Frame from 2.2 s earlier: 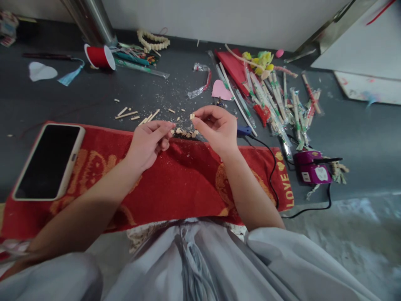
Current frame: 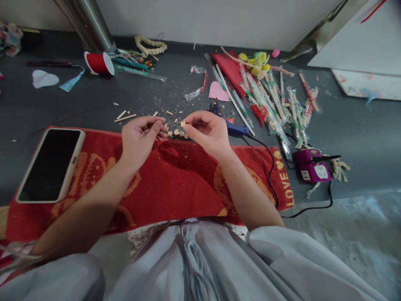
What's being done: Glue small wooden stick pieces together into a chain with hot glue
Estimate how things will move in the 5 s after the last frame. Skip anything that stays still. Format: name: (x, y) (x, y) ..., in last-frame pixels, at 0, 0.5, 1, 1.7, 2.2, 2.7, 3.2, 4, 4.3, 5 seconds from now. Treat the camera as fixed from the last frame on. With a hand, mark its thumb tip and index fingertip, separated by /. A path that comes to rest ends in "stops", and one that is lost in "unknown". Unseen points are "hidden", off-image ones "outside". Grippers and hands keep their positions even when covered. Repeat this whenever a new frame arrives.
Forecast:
small glued cluster of wooden stick pieces: (183, 124) (183, 124) (182, 125) (177, 130) (176, 132) (174, 132) (174, 133) (173, 134) (172, 133) (175, 134)
left hand: (163, 120)/(164, 120) (167, 125)/(159, 130) (159, 117)/(158, 127) (158, 125)/(163, 114) (173, 131)/(172, 135) (174, 131)/(172, 135) (175, 131)/(173, 138) (176, 135)/(172, 139) (171, 133)/(169, 137) (174, 140)/(175, 133)
right hand: (181, 126)/(182, 124) (182, 126)/(183, 124) (181, 127)/(183, 126) (179, 132)/(179, 132) (180, 133)/(177, 134) (180, 134)/(176, 135) (180, 135)/(174, 136) (178, 137)/(174, 137) (173, 139)/(177, 136) (175, 139)/(176, 137)

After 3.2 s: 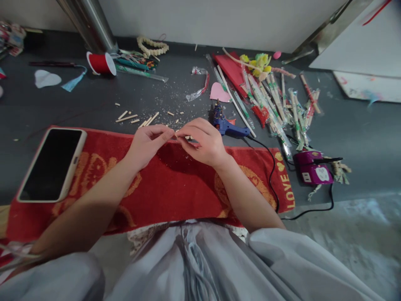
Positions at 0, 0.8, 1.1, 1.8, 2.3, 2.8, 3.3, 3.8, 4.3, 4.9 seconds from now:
blue hot glue gun: (226, 126) (226, 126) (226, 126) (226, 126) (226, 126) (226, 126) (223, 125) (223, 125) (222, 119) (219, 104)
small glued cluster of wooden stick pieces: (175, 134) (174, 134) (173, 134) (176, 135) (177, 135) (167, 125) (160, 120) (161, 120) (159, 120) (163, 122)
left hand: (177, 132)/(174, 139) (177, 136)/(173, 139) (172, 134)/(170, 138) (175, 141)/(176, 134) (176, 141)/(177, 133) (168, 129)/(166, 127) (161, 120)/(157, 121) (163, 121)/(158, 122) (162, 122)/(157, 124) (165, 125)/(161, 121)
right hand: (181, 136)/(175, 137) (179, 138)/(175, 138) (174, 140)/(178, 137) (176, 140)/(177, 138) (176, 140)/(178, 138) (184, 126)/(187, 131) (231, 126)/(231, 119) (229, 132)/(227, 123) unknown

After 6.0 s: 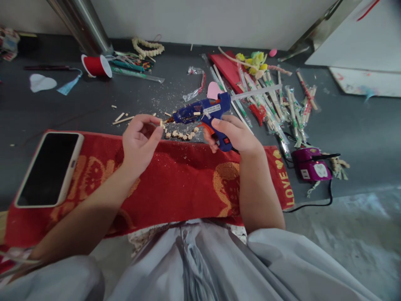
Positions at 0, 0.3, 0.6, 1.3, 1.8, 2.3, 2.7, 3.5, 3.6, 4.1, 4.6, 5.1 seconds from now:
blue hot glue gun: (208, 112) (208, 112) (208, 111) (209, 113) (214, 124) (209, 123) (223, 129) stops
small glued cluster of wooden stick pieces: (162, 123) (162, 124) (162, 124) (162, 124) (160, 121) (160, 122) (168, 129) (169, 130) (169, 129) (171, 134) (173, 136) (177, 140)
short wooden stick piece: (180, 114) (180, 114) (180, 114) (180, 114) (180, 114) hidden hidden (174, 111) (171, 111) (180, 125) (182, 128) (183, 128)
left hand: (163, 127)/(160, 123) (163, 128)/(160, 123) (164, 128)/(161, 123) (163, 127)/(160, 123) (162, 125)/(157, 121) (161, 124)/(157, 122) (168, 132)/(166, 129) (167, 132)/(168, 131) (167, 133)/(167, 132) (170, 136)/(168, 134) (174, 139)/(171, 138) (180, 143)/(176, 141)
right hand: (208, 120)/(212, 139) (207, 120)/(211, 139) (208, 119)/(211, 138) (209, 122)/(211, 138) (226, 131)/(218, 117) (212, 127)/(207, 118) (184, 107)/(184, 110) (181, 109)/(179, 111) (175, 110)/(176, 113) (183, 126)/(187, 120) (184, 130)/(187, 125) (185, 132)/(184, 127)

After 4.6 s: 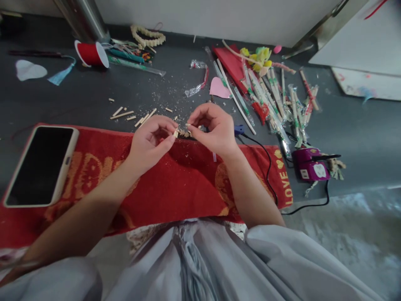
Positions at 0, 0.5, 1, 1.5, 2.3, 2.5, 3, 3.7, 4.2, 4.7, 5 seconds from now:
short wooden stick piece: (187, 125) (189, 126) (182, 133) (180, 135) (180, 133) (180, 133) hidden hidden hidden hidden hidden
left hand: (177, 136)/(173, 135) (184, 142)/(179, 139) (182, 137)/(174, 137) (181, 137)/(176, 138) (181, 137)/(176, 139) (183, 136)/(177, 139) (180, 133)/(176, 136) (175, 134)/(172, 130) (178, 140)/(176, 135) (178, 137)/(176, 136) (178, 137)/(174, 134)
right hand: (187, 127)/(191, 122) (188, 129)/(188, 124) (181, 136)/(182, 130) (183, 136)/(180, 133) (184, 133)/(181, 138) (184, 132)/(181, 138) (176, 139)/(179, 134) (178, 134)/(182, 136) stops

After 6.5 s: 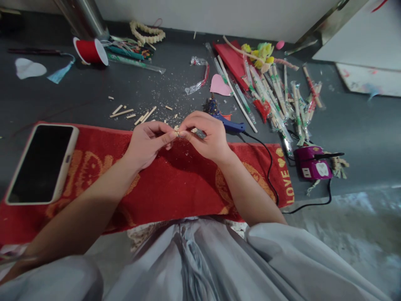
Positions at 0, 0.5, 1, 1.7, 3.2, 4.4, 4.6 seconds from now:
left hand: (178, 135)/(173, 135) (175, 133)/(171, 131) (176, 137)/(174, 134) (176, 135)/(174, 132) (179, 130)/(174, 132) (161, 110)/(163, 124) (178, 129)/(172, 130)
right hand: (177, 133)/(179, 136) (175, 134)/(178, 134) (175, 136)/(177, 135) (176, 136)/(177, 134) (178, 131)/(174, 129) stops

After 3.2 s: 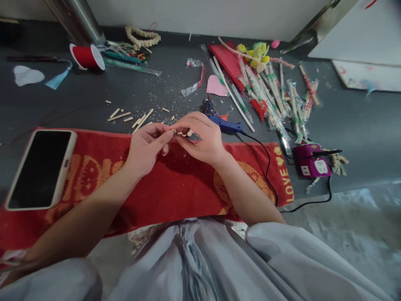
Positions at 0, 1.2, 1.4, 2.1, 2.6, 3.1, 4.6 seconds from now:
blue hot glue gun: (222, 124) (222, 124) (222, 124) (222, 124) (222, 124) (222, 124) (224, 93)
small glued cluster of wooden stick pieces: (174, 131) (173, 131) (172, 132) (174, 132) (173, 132) (174, 135) (161, 127)
left hand: (175, 132)/(170, 134) (156, 113)/(159, 127) (174, 131)/(169, 132) (178, 134)/(169, 135) (178, 135)/(169, 135) (179, 138)/(168, 138) (161, 131)/(157, 129)
right hand: (174, 133)/(170, 131) (175, 131)/(174, 131) (177, 132)/(172, 132) (175, 132)/(172, 132) (174, 132)/(173, 132) (174, 134)/(173, 135) (220, 106)/(216, 106)

